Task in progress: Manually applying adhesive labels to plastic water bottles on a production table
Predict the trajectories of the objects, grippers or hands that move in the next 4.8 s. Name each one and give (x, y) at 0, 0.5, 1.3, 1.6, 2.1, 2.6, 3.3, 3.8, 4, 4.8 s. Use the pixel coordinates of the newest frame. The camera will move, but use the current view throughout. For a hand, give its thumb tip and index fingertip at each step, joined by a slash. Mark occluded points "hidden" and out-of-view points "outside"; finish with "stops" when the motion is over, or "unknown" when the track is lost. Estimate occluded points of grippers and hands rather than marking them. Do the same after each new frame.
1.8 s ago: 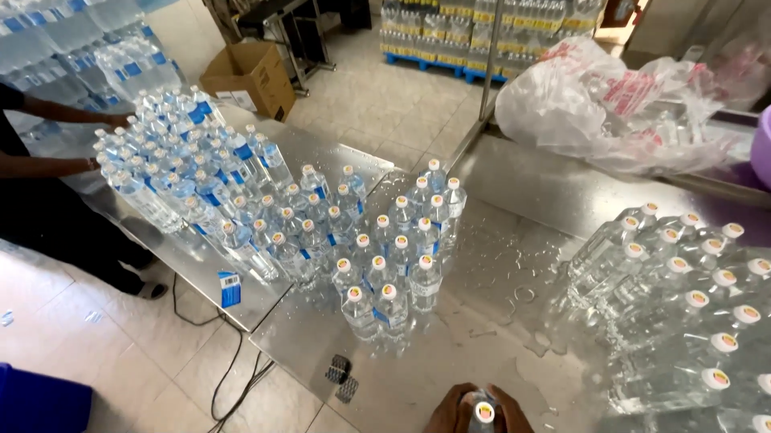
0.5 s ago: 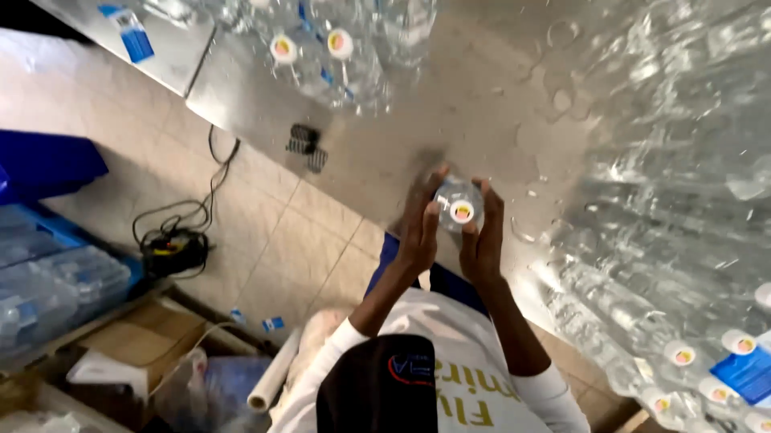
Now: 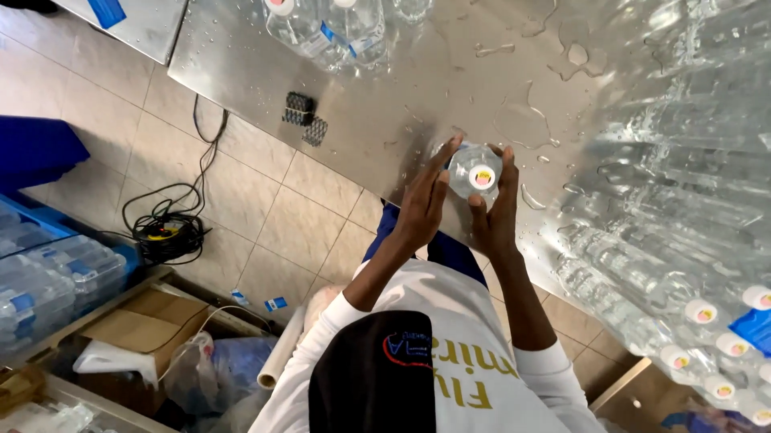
clear water bottle with white cap: (473, 171) (465, 172) outside stops
clear water bottle with white cap: hidden hidden hidden hidden hidden outside (660, 16) (521, 166) (540, 186) (540, 186)
blue and white label sleeve: hidden hidden hidden hidden hidden hidden outside outside outside (507, 209)
left hand: (447, 173)/(456, 138) (444, 188)/(443, 176) (364, 166)/(369, 156) (414, 100)/(414, 91) (392, 24)/(397, 7) (632, 92)/(627, 38) (652, 27)/outside (511, 185)/(503, 117) (524, 199)/(503, 117) (507, 194)/(514, 202)
right hand: (472, 201)/(512, 149) (445, 202)/(514, 159) (387, 102)/(451, 38) (444, 206)/(461, 174) (579, 303)/(592, 283) outside outside outside outside (517, 217)/(534, 215)

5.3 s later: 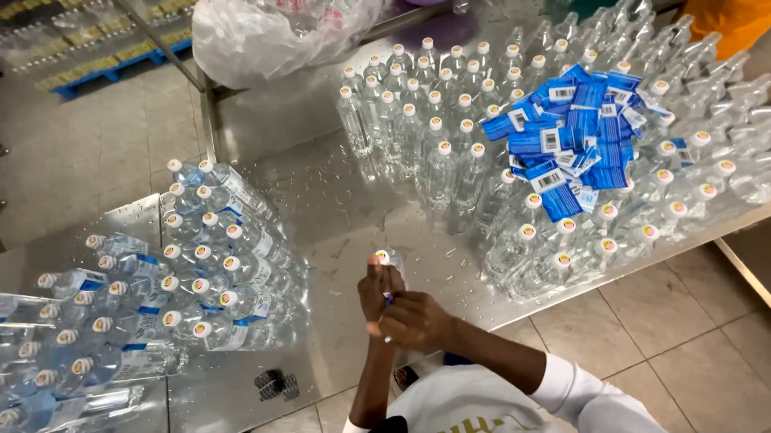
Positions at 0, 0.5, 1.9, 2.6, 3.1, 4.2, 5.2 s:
blue and white label sleeve: (389, 307) (418, 276) (384, 253) (390, 260) (388, 260) (392, 267) (396, 268)
left hand: (372, 260)/(384, 295) (382, 241)/(406, 262) (380, 258)/(378, 259) (382, 271)/(371, 246) (376, 271)/(371, 251) (373, 271)/(369, 258) (372, 276)/(370, 259)
right hand: (379, 336)/(385, 329) (412, 282)/(414, 254) (393, 278)/(394, 274) (396, 247)/(389, 238) (399, 253)/(385, 242) (391, 246)/(385, 241) (406, 246)/(395, 244)

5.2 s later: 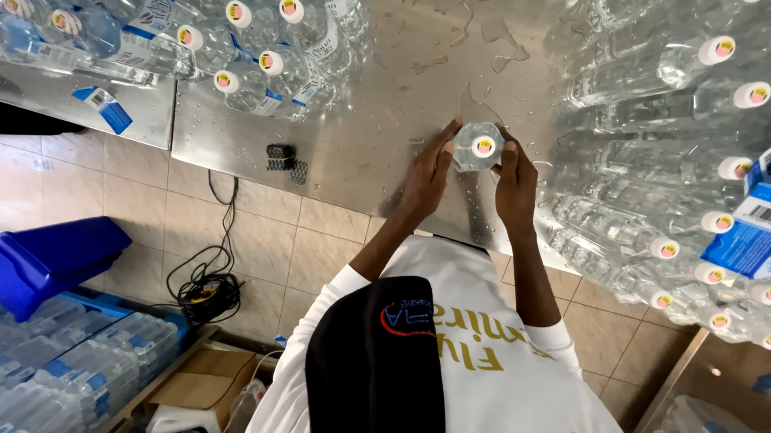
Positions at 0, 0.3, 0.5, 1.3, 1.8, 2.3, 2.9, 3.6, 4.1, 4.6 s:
clear water bottle with white cap: (478, 147) (479, 145) (480, 146) (451, 130) (427, 15) outside outside stops
clear water bottle with white cap: hidden hidden hidden hidden hidden hidden hidden outside (567, 19) (498, 110)
blue and white label sleeve: (475, 147) (469, 145) (470, 145) (451, 129) (426, 4) outside outside outside stops
left hand: (447, 145)/(459, 122) (445, 154)/(453, 133) (448, 151)/(453, 140) (197, 156)/(147, 150) (83, 344)/(45, 373) (71, 229)/(22, 243) (158, 199)/(166, 180) (355, 203)/(367, 192) (397, 258)/(409, 250) (393, 262)/(405, 254)
right hand: (514, 145)/(500, 126) (511, 156)/(507, 132) (516, 157)/(506, 136) (469, 119)/(477, 89) outside outside (440, 5)/outside outside unknown

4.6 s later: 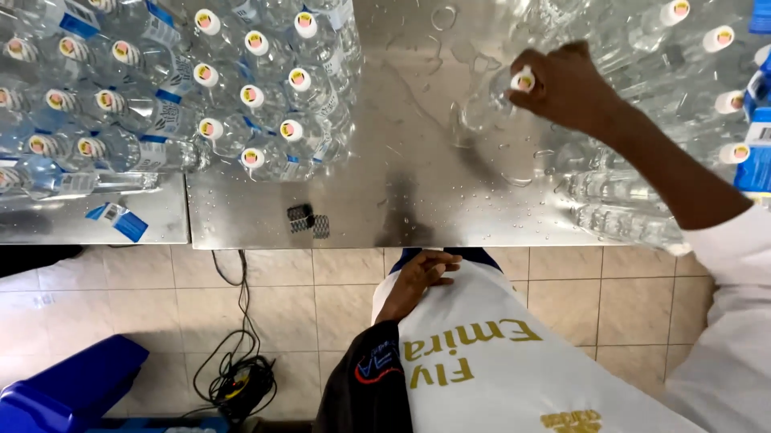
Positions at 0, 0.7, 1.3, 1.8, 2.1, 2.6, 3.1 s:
clear water bottle with white cap: (496, 99) (505, 144) stops
blue and white label sleeve: hidden hidden (760, 138) (584, 200) (500, 223) (440, 229) (449, 239)
left hand: (443, 267)/(450, 258) (241, 246)/(239, 231) (485, 231)/(496, 226) (576, 218)/(564, 177) (485, 225)/(482, 194) (445, 243)/(432, 214) (450, 232)/(441, 226)
right hand: (509, 99)/(518, 77) outside (758, 132)/outside (576, 235)/(568, 230) (548, 251)/(548, 205) (471, 199)/(472, 214) (423, 213)/(445, 201)

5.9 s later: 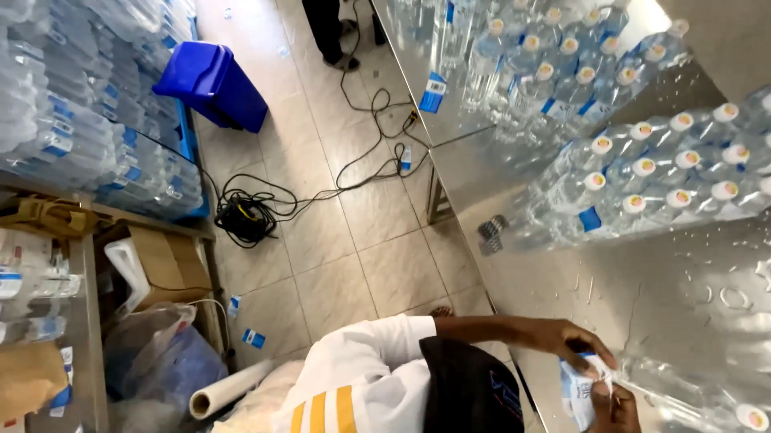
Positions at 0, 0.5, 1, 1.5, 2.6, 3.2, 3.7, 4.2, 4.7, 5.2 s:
clear water bottle with white cap: (687, 395) (687, 395) (687, 395) (687, 395) (687, 395) (687, 395) (687, 395) (687, 395) (709, 415) (707, 417)
blue and white label sleeve: (585, 387) (620, 413) outside (691, 423) (633, 349) (623, 354) (623, 375) (757, 420) (724, 421) (729, 427)
left hand: (587, 372)/(615, 359) (648, 398)/(642, 400) (753, 426)/outside (695, 396)/(695, 396) (621, 308)/(621, 321) (622, 295)/(617, 323) (665, 355)/(642, 355) (737, 416)/(709, 396) (725, 419)/(741, 419) (713, 407)/(726, 403)
right hand: (600, 403)/(605, 400) outside/(645, 429) outside outside (654, 347)/(637, 344) (657, 362)/(647, 371) (644, 387)/(653, 389) (727, 426)/(738, 432) (692, 429)/(695, 427) outside/(721, 428)

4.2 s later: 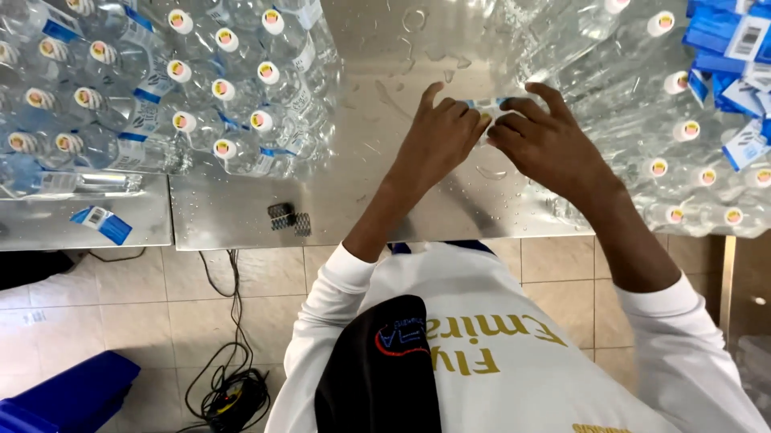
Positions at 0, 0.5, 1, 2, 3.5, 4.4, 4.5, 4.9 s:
blue and white label sleeve: (492, 108) (494, 116) (503, 110) (484, 119) (480, 127) (471, 129) stops
left hand: (485, 119)/(467, 128) (493, 115)/(497, 100) (487, 108)/(490, 90) (470, 126)/(472, 102) (471, 120)/(472, 96) (464, 131)/(466, 117) (466, 131)/(467, 118) (461, 125)/(458, 120)
right hand: (489, 138)/(494, 134) (494, 146)/(492, 144) (502, 130)/(499, 123) (507, 122)/(500, 109) (519, 106)/(510, 110) (509, 120)/(512, 99) (495, 118)/(509, 96) (485, 114)/(493, 96)

